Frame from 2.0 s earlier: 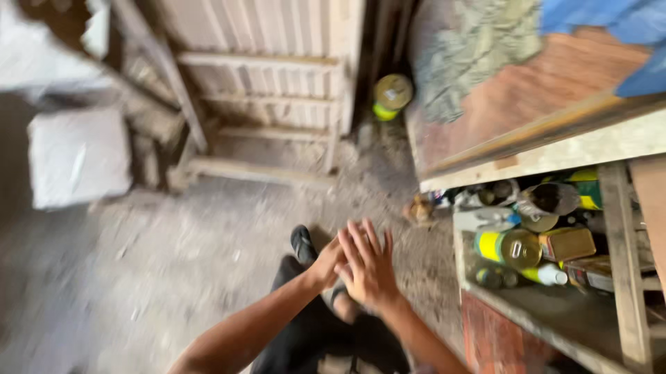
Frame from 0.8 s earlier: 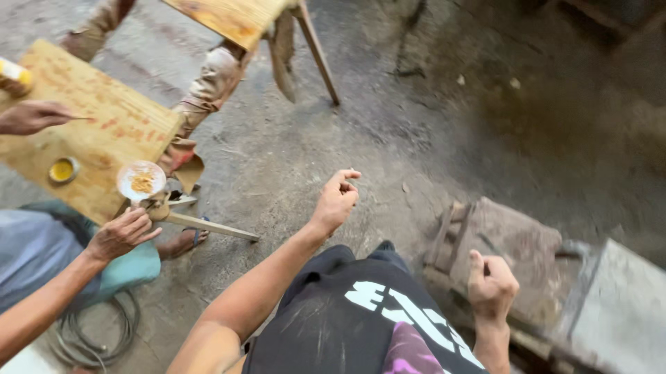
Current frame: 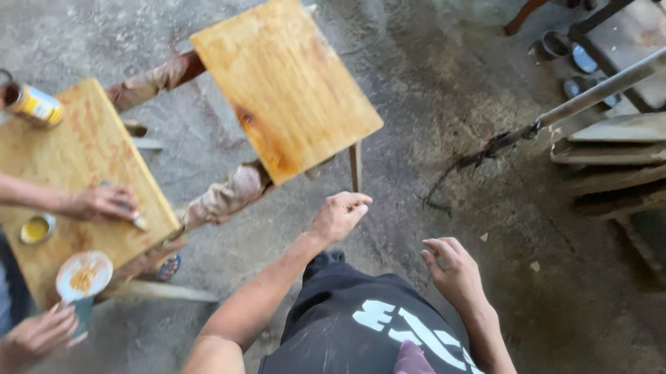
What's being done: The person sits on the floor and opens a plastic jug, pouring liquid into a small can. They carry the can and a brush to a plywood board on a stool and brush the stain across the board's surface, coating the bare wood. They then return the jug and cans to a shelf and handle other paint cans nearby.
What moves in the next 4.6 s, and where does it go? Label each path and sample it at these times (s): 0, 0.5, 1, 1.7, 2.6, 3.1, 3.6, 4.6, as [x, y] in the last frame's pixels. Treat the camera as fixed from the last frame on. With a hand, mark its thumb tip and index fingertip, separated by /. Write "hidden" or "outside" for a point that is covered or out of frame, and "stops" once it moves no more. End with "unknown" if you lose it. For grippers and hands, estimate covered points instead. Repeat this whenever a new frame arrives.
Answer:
left hand: [363, 208]/[365, 200] [421, 96]/[422, 92] [408, 27]/[402, 39] outside outside outside outside outside
right hand: [423, 253]/[426, 242] [490, 130]/[490, 122] [466, 13]/[464, 7] outside outside outside outside outside

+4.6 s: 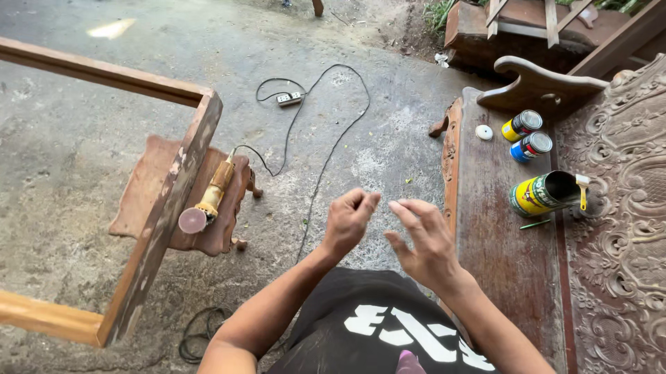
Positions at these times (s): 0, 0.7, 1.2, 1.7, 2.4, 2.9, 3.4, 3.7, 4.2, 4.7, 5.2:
left hand: [380, 197]/[376, 214] [369, 177]/[359, 195] [368, 179]/[356, 194] [349, 173]/[343, 188] [322, 150]/[316, 171] [322, 157]/[316, 178] [318, 173]/[311, 194] [323, 184]/[317, 204] [364, 190]/[367, 174] [430, 156]/[428, 142] [473, 148]/[472, 138]
right hand: [384, 232]/[391, 202] [346, 223]/[351, 217] [340, 221]/[344, 215] [332, 211]/[338, 189] [322, 209]/[322, 179] [322, 215]/[320, 190] [324, 227]/[316, 207] [327, 232]/[325, 221] [372, 216]/[375, 208] [508, 156]/[529, 144] [517, 151]/[541, 146]

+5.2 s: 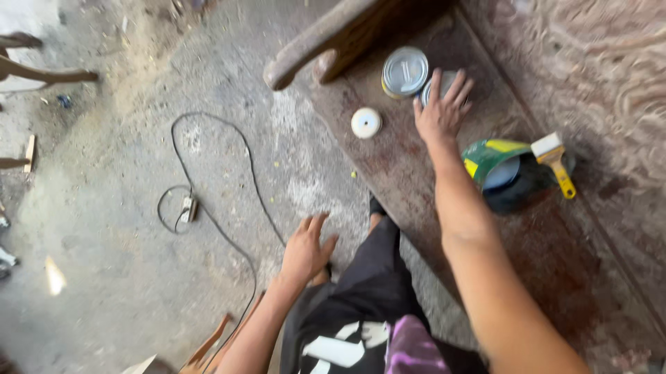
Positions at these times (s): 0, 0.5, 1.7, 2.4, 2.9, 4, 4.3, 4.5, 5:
yellow-label epoxy can: [404, 73] [404, 73] [404, 73] [404, 73] [411, 200] [473, 305] [479, 293] [475, 289] [470, 283]
blue-label epoxy can: [441, 91] [394, 165] [432, 207] [436, 238] [437, 241] [437, 241] [446, 243] [454, 254] [476, 269]
round sanding disc pad: [365, 123] [365, 123] [365, 123] [367, 127] [376, 144] [395, 161] stops
thin green stick: [514, 181] [514, 181] [514, 181] [514, 181] [514, 181] [514, 181] [514, 181] [514, 181] [507, 153]
left hand: [337, 238]/[326, 214] [391, 110]/[394, 51] [363, 175]/[380, 142] [359, 145]/[375, 109] [367, 137]/[382, 131] [410, 266]/[448, 240] [429, 252]/[458, 234] [431, 253]/[455, 232] [483, 166]/[474, 153]
right hand: [409, 98]/[437, 60] [372, 173]/[394, 148] [404, 199]/[449, 199] [416, 224]/[456, 238] [384, 198]/[429, 197] [442, 281]/[479, 306] [450, 271]/[493, 285] [447, 266]/[490, 278] [438, 261]/[479, 272]

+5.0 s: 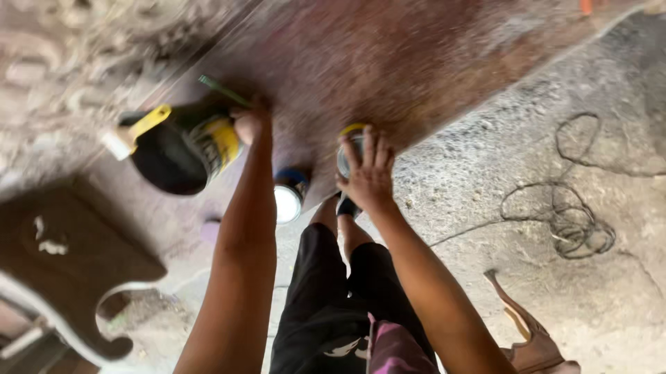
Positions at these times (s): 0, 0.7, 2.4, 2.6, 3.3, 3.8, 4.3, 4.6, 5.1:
yellow-label epoxy can: [356, 151] [360, 149] [573, 80] [556, 29] stops
blue-label epoxy can: [288, 195] [288, 195] [499, 20] [472, 22] outside stops
thin green stick: [226, 91] hidden [292, 109] stops
left hand: [260, 98]/[248, 107] [347, 133]/[336, 98] [485, 49]/outside outside outside [550, 168]/[551, 156] [527, 156]/[529, 141] [539, 147]/[544, 133] [489, 62]/outside
right hand: [336, 180]/[345, 136] [333, 177]/[336, 140] [518, 113]/[575, 52] [496, 77]/[549, 6] [609, 124]/[615, 111] [535, 167]/[533, 163] [504, 150]/[505, 152] [532, 151]/[526, 154] [519, 83]/[568, 14]

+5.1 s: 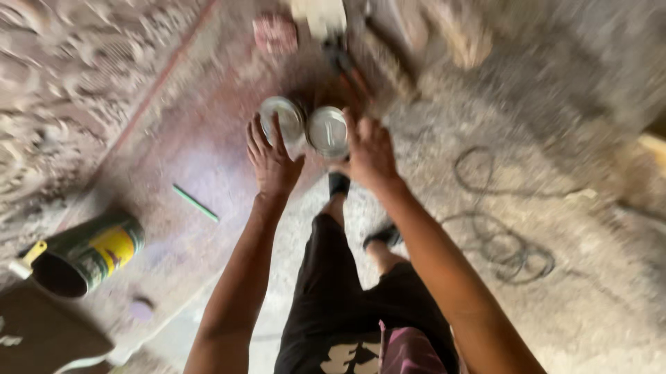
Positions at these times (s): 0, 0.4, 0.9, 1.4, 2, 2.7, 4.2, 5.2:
yellow-label epoxy can: [329, 131] [327, 130] [522, 132] outside outside outside outside outside
blue-label epoxy can: [281, 119] [287, 119] [328, 99] outside outside hidden hidden hidden
left hand: [305, 156]/[276, 115] [304, 146]/[285, 95] [334, 144]/[301, 56] outside outside unknown
right hand: [336, 167]/[348, 115] [342, 154]/[326, 103] [504, 164]/[571, 104] outside outside unknown

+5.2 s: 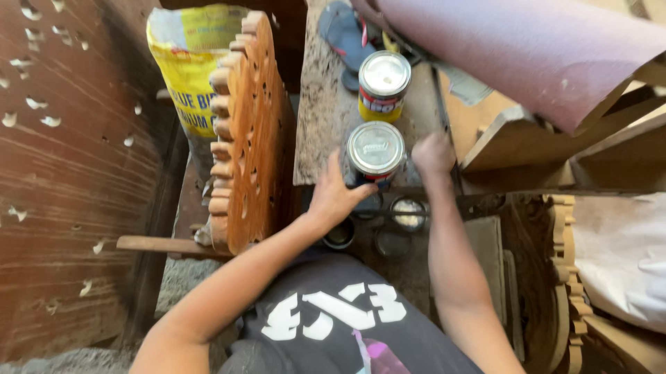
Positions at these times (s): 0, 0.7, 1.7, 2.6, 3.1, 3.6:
blue-label epoxy can: [376, 155] [394, 124] stops
roll of maroon sandpaper: [520, 52] [520, 52] outside outside outside hidden
left hand: [374, 187]/[342, 147] [455, 72]/[420, 64] outside [501, 141]/[499, 142] [465, 183]/[491, 156] [228, 254]/[219, 243]
right hand: [428, 138]/[431, 139] [578, 144]/[600, 137] outside outside [594, 178]/[570, 184] [334, 193]/[337, 206]

